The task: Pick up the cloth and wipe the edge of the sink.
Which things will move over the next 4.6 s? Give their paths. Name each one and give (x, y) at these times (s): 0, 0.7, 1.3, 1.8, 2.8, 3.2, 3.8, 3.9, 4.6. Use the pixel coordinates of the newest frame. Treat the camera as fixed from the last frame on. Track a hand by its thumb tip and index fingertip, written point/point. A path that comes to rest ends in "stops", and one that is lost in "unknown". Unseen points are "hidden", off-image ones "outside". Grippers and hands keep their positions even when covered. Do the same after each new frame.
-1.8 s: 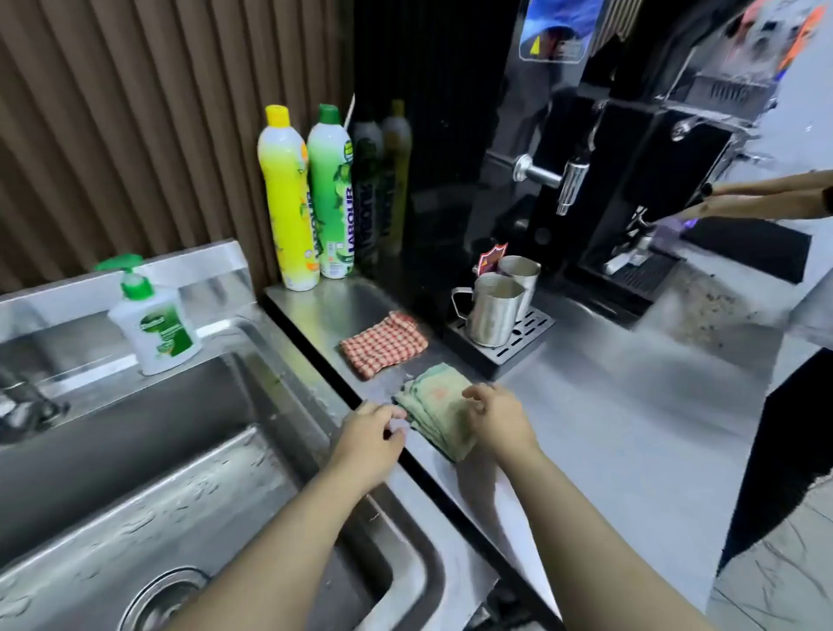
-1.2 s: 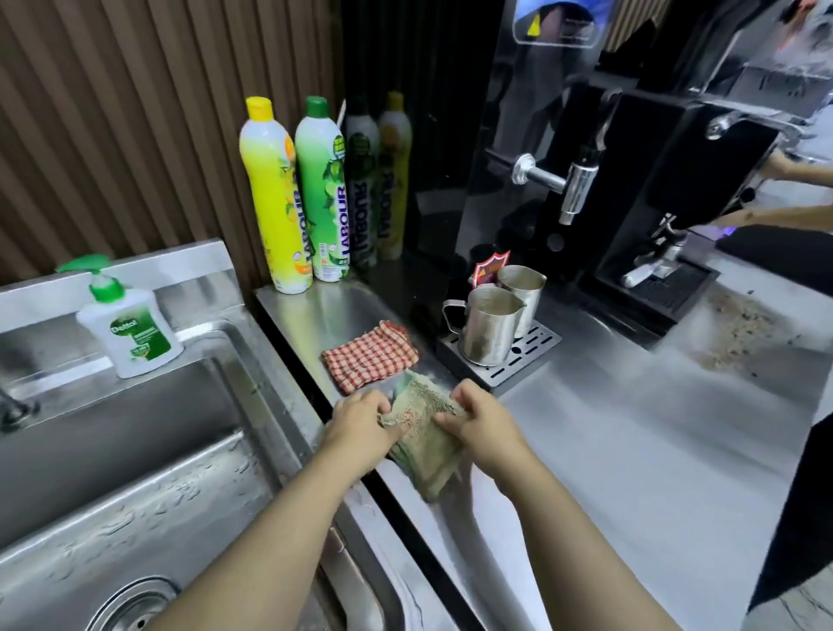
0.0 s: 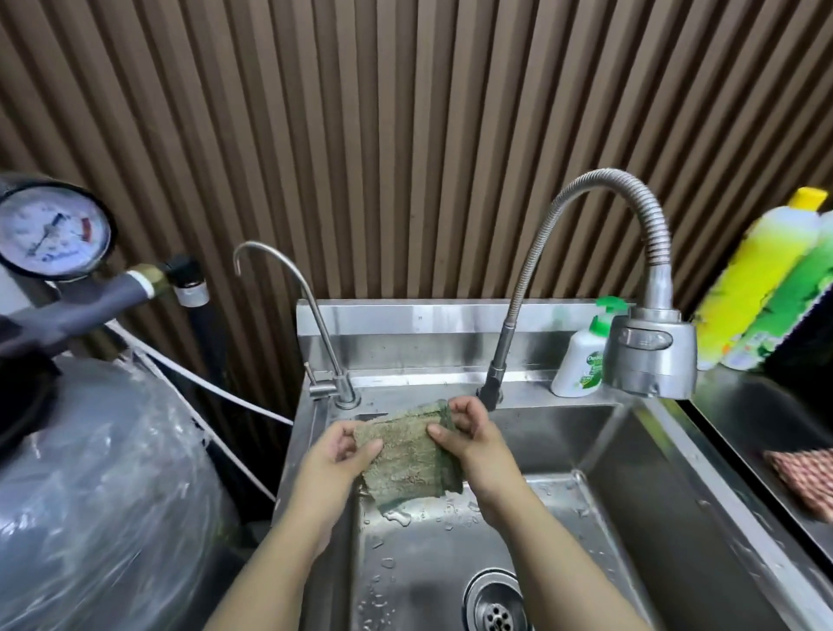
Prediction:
green cloth: (409, 457) (398, 399) (445, 392) (450, 391) (453, 395) (438, 327) (398, 350) (412, 351) (462, 330)
left hand: (380, 450)/(375, 435) (337, 430)/(328, 417) (341, 441)/(332, 413) (341, 441)/(331, 415) (342, 443)/(330, 413) (343, 439)/(329, 412) (339, 437)/(330, 410) (339, 437)/(330, 409) (347, 440)/(333, 419)
right hand: (428, 433)/(440, 417) (360, 404)/(359, 375) (422, 389)/(432, 364) (419, 389)/(438, 363) (424, 396)/(433, 375) (434, 324)/(445, 295) (410, 375)/(373, 345) (412, 376)/(379, 345) (457, 334)/(491, 317)

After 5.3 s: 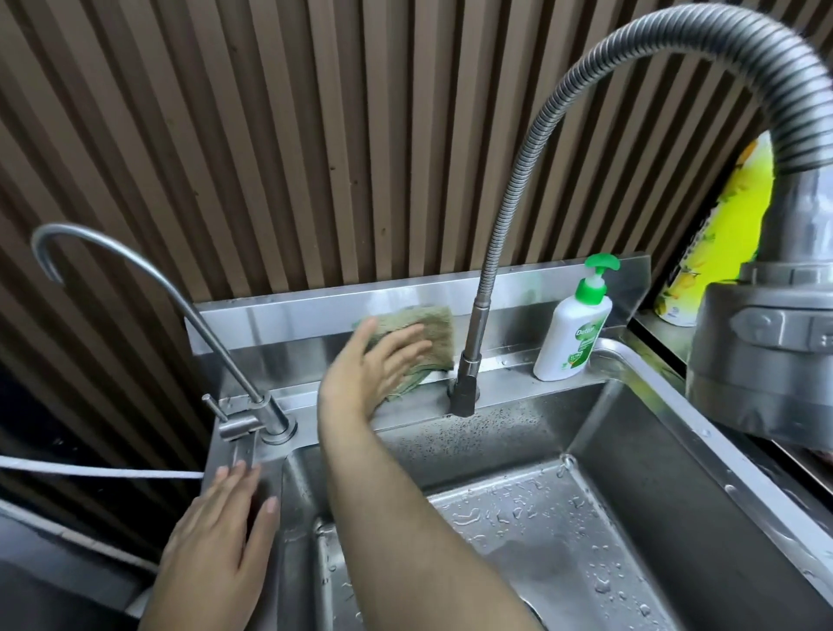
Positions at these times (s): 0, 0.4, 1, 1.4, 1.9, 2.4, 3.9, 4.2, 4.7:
green cloth: (409, 346) (415, 308) (390, 378) (431, 395) (374, 402) (367, 401) (243, 501) (232, 577) (234, 596)
left hand: (280, 500)/(261, 474) (282, 499)/(268, 486) (274, 501)/(265, 478) (271, 502)/(262, 478) (265, 497)/(260, 474) (264, 500)/(259, 466) outside outside outside
right hand: (386, 319)/(433, 322) (370, 307)/(409, 283) (349, 394)/(351, 370) (367, 408)/(395, 368) (321, 423)/(335, 384) (319, 432)/(328, 385) (198, 550)/(178, 507) (237, 589)/(192, 543) outside/(188, 590)

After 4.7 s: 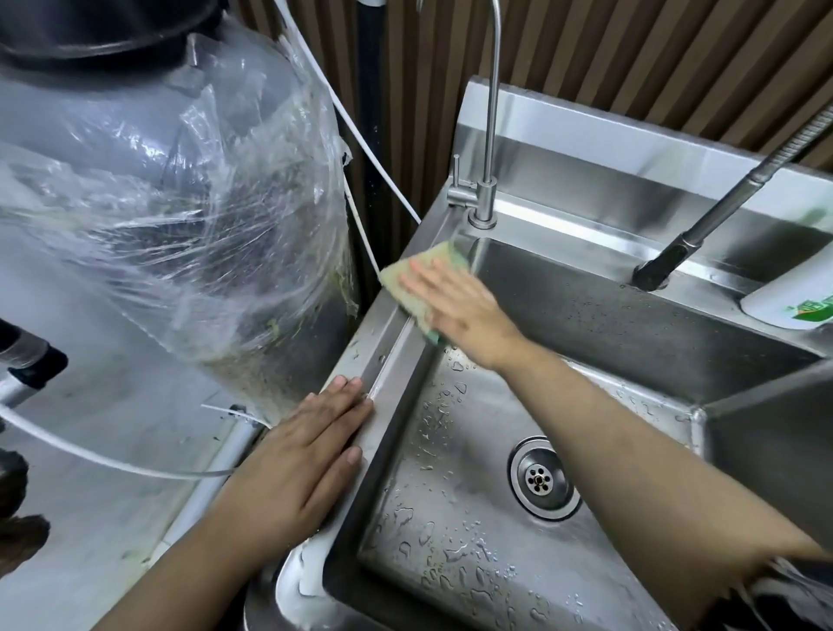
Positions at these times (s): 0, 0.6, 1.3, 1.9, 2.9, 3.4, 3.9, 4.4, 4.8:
green cloth: (426, 285) (423, 290) (329, 439) (336, 470) (282, 570) (266, 614) outside outside outside
left hand: (360, 448)/(373, 399) (310, 591)/(330, 509) outside/(256, 588) outside/(255, 598) outside outside/(236, 605) outside outside/(284, 590) outside/(304, 593)
right hand: (419, 302)/(403, 266) (414, 299)/(399, 262) (302, 505)/(290, 432) (331, 477)/(313, 418) (296, 601)/(269, 546) outside/(297, 598) outside outside outside

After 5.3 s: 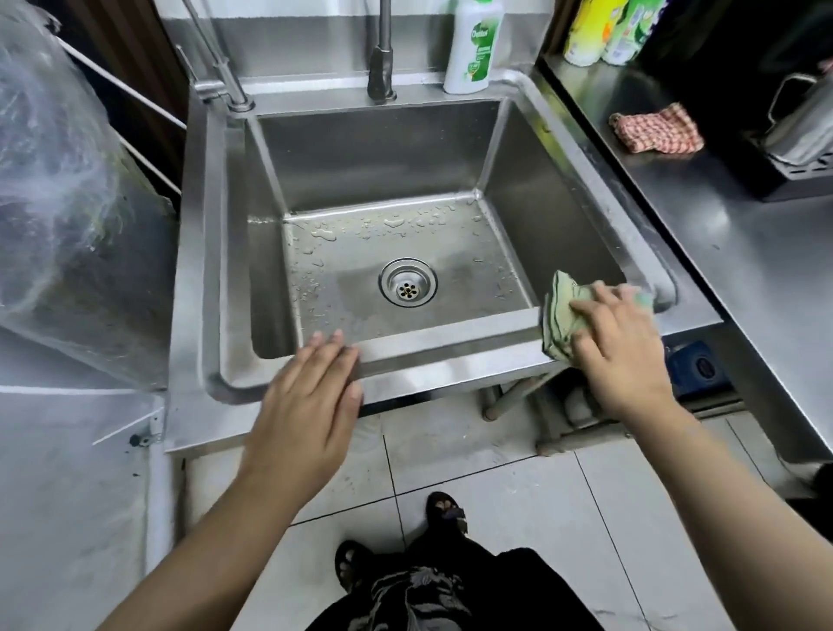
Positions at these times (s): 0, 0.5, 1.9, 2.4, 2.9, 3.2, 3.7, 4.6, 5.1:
green cloth: (588, 314) (634, 309) (652, 276) (575, 163) (554, 132) (572, 154) (548, 117) (528, 84) (455, 80)
white soap bottle with green pump: (474, 46) (474, 46) (474, 46) (474, 46) (474, 46) (474, 46) (474, 46) (474, 44) (406, 99)
left hand: (364, 379)/(357, 345) (442, 373)/(428, 344) (634, 332)/(611, 307) (652, 279)/(643, 262) (616, 251)/(630, 232) (593, 219)/(612, 201) (572, 177)/(586, 157) (497, 20)/outside (422, 84)/(402, 57)
right hand: (575, 330)/(575, 306) (616, 312)/(609, 295) (651, 292)/(625, 266) (575, 169)/(560, 144) (554, 139)/(539, 117) (572, 160)/(557, 135) (543, 123)/(531, 101) (515, 88)/(522, 65) (433, 83)/(434, 57)

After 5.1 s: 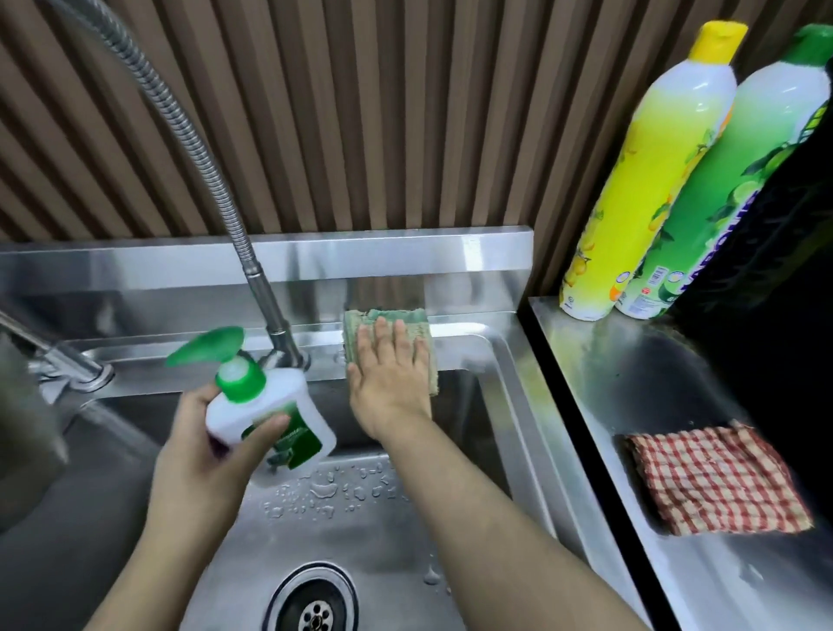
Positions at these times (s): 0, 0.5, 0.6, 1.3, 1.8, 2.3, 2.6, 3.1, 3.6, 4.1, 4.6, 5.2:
green cloth: (388, 349) (338, 374) (338, 360) (343, 347) (476, 352) (538, 287) (473, 258) (342, 272) (335, 305) (275, 304) (327, 254) (494, 264)
white soap bottle with green pump: (271, 423) (237, 466) (256, 459) (274, 469) (331, 464) (326, 452) (306, 468) (268, 471) (266, 474) (260, 470) (272, 472) (306, 457)
left hand: (284, 418)/(244, 391) (263, 465)/(214, 432) (272, 461)/(230, 430) (294, 471)/(263, 440) (355, 466)/(316, 422) (348, 465)/(312, 413) (320, 484)/(292, 431) (287, 477)/(259, 441) (296, 480)/(257, 441) (291, 471)/(248, 440) (296, 479)/(258, 442) (330, 478)/(294, 428)
right hand: (351, 358)/(363, 317) (324, 386)/(314, 343) (318, 381)/(313, 338) (306, 365)/(310, 325) (456, 348)/(482, 317) (528, 286)/(532, 276) (430, 280)/(462, 229) (367, 304)/(342, 262) (366, 322)/(325, 308) (308, 336)/(270, 328) (324, 297)/(294, 253) (470, 298)/(461, 253)

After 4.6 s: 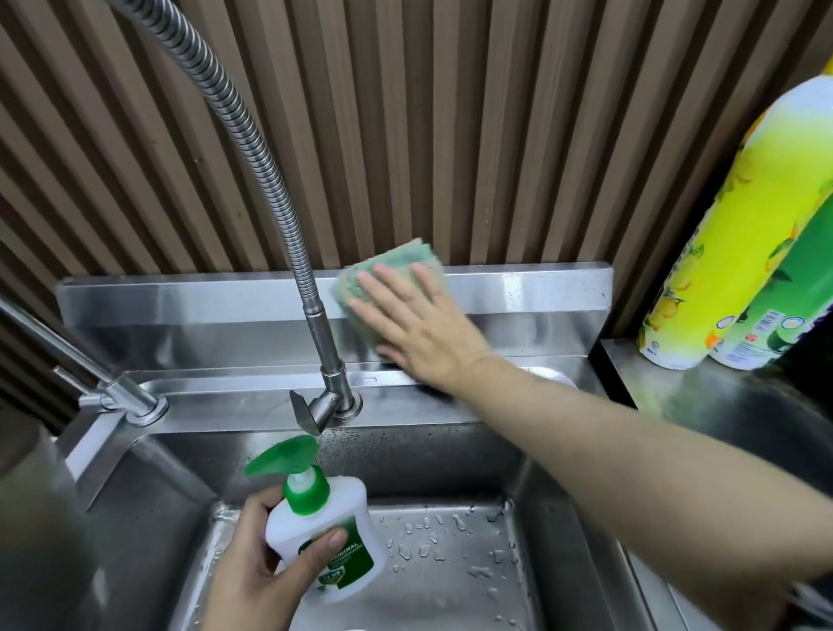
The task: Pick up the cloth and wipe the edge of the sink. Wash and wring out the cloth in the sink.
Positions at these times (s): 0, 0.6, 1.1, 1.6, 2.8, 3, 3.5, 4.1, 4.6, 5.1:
green cloth: (388, 290) (569, 304) (335, 295) (563, 279) (622, 462) (607, 439) (629, 494) (654, 548) outside outside
white soap bottle with green pump: (325, 536) (365, 523) (334, 536) (351, 547) (446, 430) (487, 374) (489, 357) (496, 363) stops
left hand: (352, 548)/(314, 502) (395, 557)/(351, 487) (372, 553)/(333, 505) (380, 547)/(341, 508) (470, 429)/(437, 393) (510, 366)/(480, 336) (505, 350)/(468, 303) (658, 552)/(628, 494) outside outside
right hand: (382, 336)/(354, 290) (539, 340)/(532, 291) (364, 354)/(323, 320) (575, 324)/(556, 250) (584, 498)/(576, 442) (569, 464)/(563, 417) (616, 516)/(596, 467) (674, 590)/(681, 538) outside outside

